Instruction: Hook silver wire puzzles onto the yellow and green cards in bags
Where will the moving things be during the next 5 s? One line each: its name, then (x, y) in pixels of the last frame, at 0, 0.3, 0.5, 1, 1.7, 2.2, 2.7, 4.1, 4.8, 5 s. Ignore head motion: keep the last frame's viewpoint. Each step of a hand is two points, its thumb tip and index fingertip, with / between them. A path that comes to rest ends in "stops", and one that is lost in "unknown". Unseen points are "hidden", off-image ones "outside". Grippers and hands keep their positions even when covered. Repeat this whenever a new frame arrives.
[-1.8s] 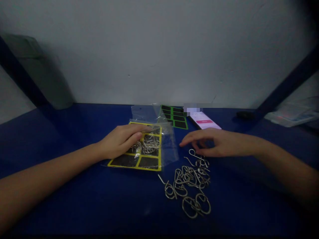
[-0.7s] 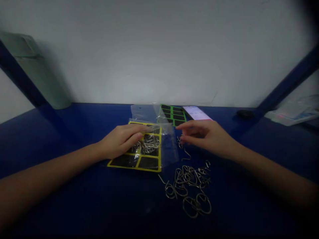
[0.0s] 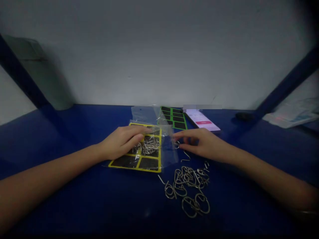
yellow card in clear bag: (142, 149) (142, 146) (143, 149) (144, 148) (141, 142) (148, 148) (151, 147) (151, 146) (156, 148) (161, 137)
clear plastic bag: (146, 115) (146, 115) (146, 115) (146, 115) (146, 115) (146, 115) (146, 115) (146, 115) (146, 115) (128, 111)
left hand: (142, 136)/(151, 131) (141, 133)/(150, 130) (141, 132)/(153, 130) (142, 131)/(153, 129) (135, 119)/(147, 123) (146, 131)/(158, 126) (155, 145)/(157, 117) (159, 153)/(151, 117) (133, 123)/(138, 119) (135, 131)/(134, 120)
right hand: (181, 147)/(172, 139) (182, 140)/(177, 141) (178, 147)/(170, 149) (177, 148)/(169, 148) (174, 152)/(168, 146) (172, 140)/(168, 138) (170, 138)/(178, 130) (168, 136)/(162, 123) (167, 143)/(149, 134) (174, 134)/(156, 125)

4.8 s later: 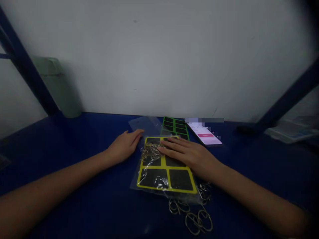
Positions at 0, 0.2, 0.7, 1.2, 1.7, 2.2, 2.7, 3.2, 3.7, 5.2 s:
yellow card in clear bag: (165, 163) (170, 154) (176, 137) (146, 128) (150, 129) stops
green card: (175, 127) (175, 127) (175, 127) (175, 127) (171, 130) (186, 145) (185, 147) (186, 148) (183, 142) (185, 154)
clear plastic bag: (145, 125) (139, 126) (134, 122) (137, 120) (143, 124) (150, 132) (151, 146) (151, 144) (144, 146) (133, 138)
left hand: (142, 137)/(146, 133) (143, 144)/(142, 133) (136, 133)/(138, 127) (132, 128)/(136, 120) (139, 137)/(144, 130) (148, 146)/(152, 140) (149, 159)/(163, 150) (147, 160)/(169, 155) (150, 161)/(170, 155) (149, 148)/(156, 135)
right hand: (174, 158)/(158, 149) (181, 150)/(165, 141) (187, 134)/(172, 128) (156, 125)/(143, 122) (173, 146)/(169, 133) (184, 159)/(177, 142) (183, 163)/(177, 145) (184, 163)/(175, 146) (188, 151)/(178, 143) (191, 161)/(176, 151)

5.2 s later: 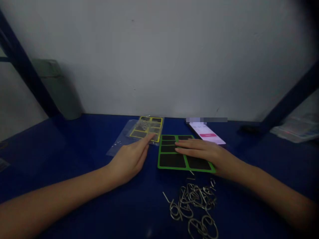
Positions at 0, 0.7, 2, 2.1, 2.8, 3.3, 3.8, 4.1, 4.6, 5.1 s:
green card: (183, 153) (181, 159) (182, 152) (182, 152) (180, 155) (180, 152) (173, 152) (173, 152) (173, 153) (173, 155)
clear plastic bag: (130, 138) (132, 138) (140, 146) (140, 146) (141, 144) (141, 143) (141, 141) (142, 144) (153, 150) (155, 153)
left hand: (148, 148)/(154, 135) (147, 143)/(153, 132) (159, 168)/(169, 150) (160, 170)/(169, 150) (158, 164)/(168, 144) (161, 169)/(169, 149) (160, 166)/(170, 149) (163, 170)/(170, 151) (145, 150)/(150, 137) (145, 148)/(150, 142)
right hand: (193, 162)/(176, 151) (195, 162)/(176, 157) (191, 158)/(178, 146) (191, 158)/(178, 146) (191, 159)/(174, 151) (191, 154)/(176, 145) (190, 156)/(172, 148) (190, 156)/(176, 150) (193, 159)/(177, 153) (196, 158)/(183, 154)

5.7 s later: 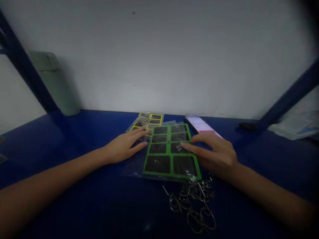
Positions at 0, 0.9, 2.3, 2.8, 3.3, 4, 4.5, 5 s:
green card: (169, 150) (153, 154) (147, 152) stops
clear plastic bag: (160, 152) (154, 153) (152, 152) stops
bent silver wire piece: (190, 169) (190, 169) (190, 169) (190, 169) (186, 153) (187, 150) (190, 153) (190, 153)
left hand: (146, 145)/(151, 134) (150, 148)/(154, 135) (153, 157)/(156, 138) (151, 153)/(155, 138) stops
right hand: (191, 148)/(183, 146) (184, 158)/(175, 156) (185, 153)/(172, 144) (197, 176)/(184, 166) (190, 157)/(180, 150) (188, 153)/(179, 147) (196, 161)/(183, 143) (194, 158)/(183, 141)

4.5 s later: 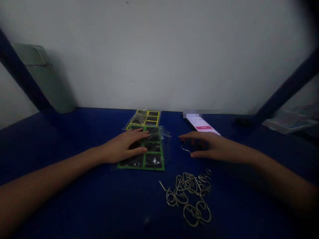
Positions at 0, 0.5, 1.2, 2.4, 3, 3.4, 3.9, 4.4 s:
bent silver wire piece: (186, 149) (186, 148) (180, 142) (182, 144) (178, 147) (179, 150) (180, 148) (182, 148)
right hand: (192, 156)/(180, 139) (190, 154)/(179, 138) (187, 147)/(176, 137) (185, 147)/(173, 132) (185, 148)/(172, 139) (184, 148)/(171, 143) (188, 158)/(174, 136) (186, 157)/(174, 138)

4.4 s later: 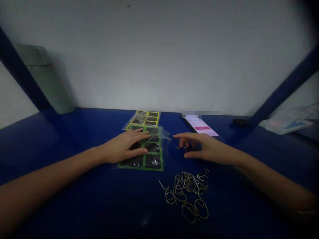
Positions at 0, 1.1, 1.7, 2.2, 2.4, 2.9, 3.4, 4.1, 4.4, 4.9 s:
bent silver wire piece: (181, 148) (175, 143) (158, 146) hidden hidden hidden hidden hidden hidden hidden
silver wire ring puzzle with straight tail: (169, 195) (169, 195) (169, 195) (171, 194) (168, 172) (179, 152) (178, 145) (167, 151) (158, 152) (154, 154)
right hand: (185, 156)/(173, 139) (183, 145)/(176, 144) (177, 155)/(165, 154) (181, 193)/(169, 190) (178, 173)/(166, 175) (185, 155)/(174, 148) (185, 148)/(174, 145) (179, 153)/(169, 154) (177, 160)/(162, 161) (179, 160)/(169, 157)

